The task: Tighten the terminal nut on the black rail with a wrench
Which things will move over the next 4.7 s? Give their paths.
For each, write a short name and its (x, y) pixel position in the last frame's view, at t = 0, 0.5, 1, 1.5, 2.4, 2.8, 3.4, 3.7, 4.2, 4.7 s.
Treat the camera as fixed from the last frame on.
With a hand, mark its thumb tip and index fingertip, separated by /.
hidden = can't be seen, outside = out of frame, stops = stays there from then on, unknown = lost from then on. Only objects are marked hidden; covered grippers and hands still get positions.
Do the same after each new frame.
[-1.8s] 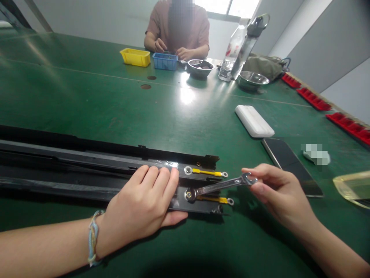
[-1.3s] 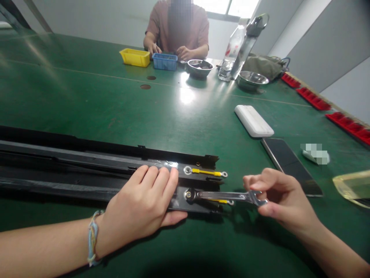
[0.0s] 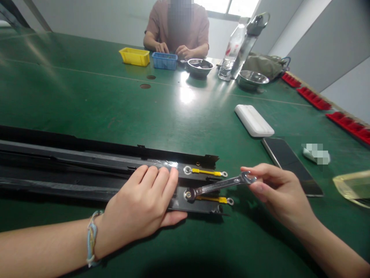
silver ratcheting combination wrench: (221, 185) (227, 203) (225, 196) (215, 184) (227, 206) (222, 186) (229, 199) (234, 211) (230, 190) (237, 199)
left hand: (188, 213)/(174, 171) (188, 210)/(174, 169) (188, 211)/(174, 170) (184, 210)/(170, 170) (188, 210)/(174, 169) (189, 211)/(174, 171) (190, 212)/(175, 170) (192, 213)/(177, 169) (195, 216)/(178, 172) (198, 220)/(179, 175)
right hand: (248, 182)/(244, 179) (266, 234)/(263, 210) (259, 210)/(255, 196) (240, 179)/(238, 174) (267, 245)/(265, 217) (248, 186)/(247, 178) (266, 220)/(262, 201) (279, 261)/(277, 226) (260, 192)/(256, 184) (276, 209)/(268, 195)

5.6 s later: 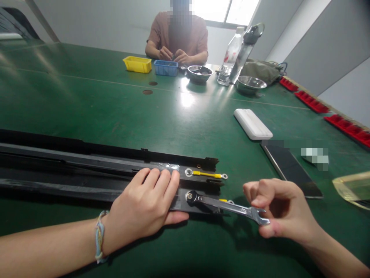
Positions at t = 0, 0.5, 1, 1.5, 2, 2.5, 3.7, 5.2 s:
silver ratcheting combination wrench: (227, 206) (219, 186) (225, 201) (223, 191) (221, 189) (228, 209) (229, 205) (242, 215)
left hand: (190, 214)/(176, 174) (189, 214)/(174, 174) (190, 213)/(175, 174) (192, 215)/(177, 175) (190, 214)/(176, 174) (193, 212)/(178, 175) (193, 214)/(178, 175) (202, 224)/(181, 180)
right hand: (262, 233)/(259, 213) (241, 181)/(240, 179) (258, 223)/(255, 206) (246, 193)/(247, 186) (249, 187)/(244, 181) (264, 245)/(262, 224) (264, 231)/(262, 212) (293, 257)/(286, 227)

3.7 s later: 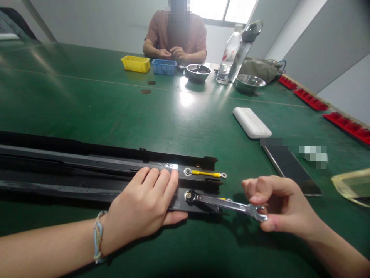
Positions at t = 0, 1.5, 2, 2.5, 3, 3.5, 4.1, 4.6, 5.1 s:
silver ratcheting combination wrench: (225, 204) (238, 214) (244, 207) (278, 242) hidden (280, 248) (283, 269) (248, 222) outside
left hand: (189, 214)/(174, 175) (197, 224)/(177, 179) (206, 247)/(181, 187) (217, 276)/(183, 199) outside/(185, 212) outside/(185, 210) outside/(178, 204) (204, 277)/(173, 202) (196, 273)/(169, 201)
right hand: (260, 230)/(258, 211) (289, 256)/(283, 226) (280, 214)/(276, 196) (363, 276)/(326, 231) unknown

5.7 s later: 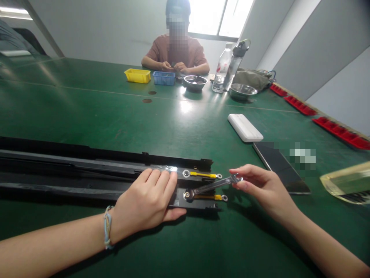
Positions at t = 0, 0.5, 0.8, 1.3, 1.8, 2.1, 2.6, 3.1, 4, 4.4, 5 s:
silver ratcheting combination wrench: (214, 185) (218, 199) (218, 200) (216, 190) (213, 204) (215, 217) (218, 200) (216, 200) (211, 189) (214, 200) (212, 188)
left hand: (187, 209)/(173, 177) (187, 209)/(173, 177) (187, 207)/(174, 176) (188, 209)/(174, 178) (183, 221)/(170, 186) (182, 226)/(168, 189) (191, 217)/(176, 184) (187, 211)/(174, 180) stops
right hand: (232, 183)/(229, 176) (246, 221)/(247, 205) (247, 228)/(248, 209) (234, 193)/(238, 189) (235, 213)/(236, 203) (240, 243)/(246, 227) (239, 211)/(241, 201) (233, 212)/(238, 202) (227, 189)/(229, 185) (231, 215)/(238, 203) (226, 188)/(227, 182)

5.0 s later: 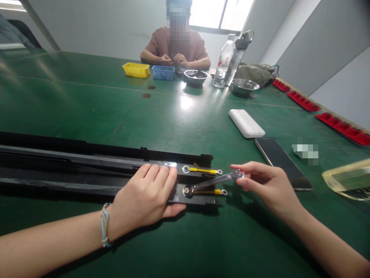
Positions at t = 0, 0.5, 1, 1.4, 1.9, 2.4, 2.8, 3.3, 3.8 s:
silver ratcheting combination wrench: (214, 181) (218, 189) (219, 196) (215, 185) (216, 185) (218, 196) (216, 183) (217, 186) (219, 198)
right hand: (231, 181)/(231, 174) (236, 198)/(242, 188) (247, 222)/(246, 202) (242, 187)/(234, 178) (244, 185)/(243, 180) (249, 221)/(246, 203) (238, 181)/(238, 174) (243, 189)/(243, 182) (250, 221)/(250, 206)

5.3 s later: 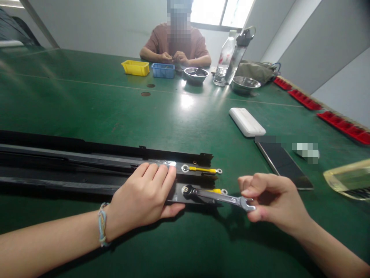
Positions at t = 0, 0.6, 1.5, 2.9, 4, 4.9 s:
silver ratcheting combination wrench: (219, 197) (215, 181) (221, 193) (220, 196) (218, 196) (213, 180)
right hand: (248, 218)/(248, 203) (236, 179)/(235, 175) (245, 205)/(246, 193) (247, 216)/(247, 200) (246, 222)/(248, 203) (231, 176)/(229, 172)

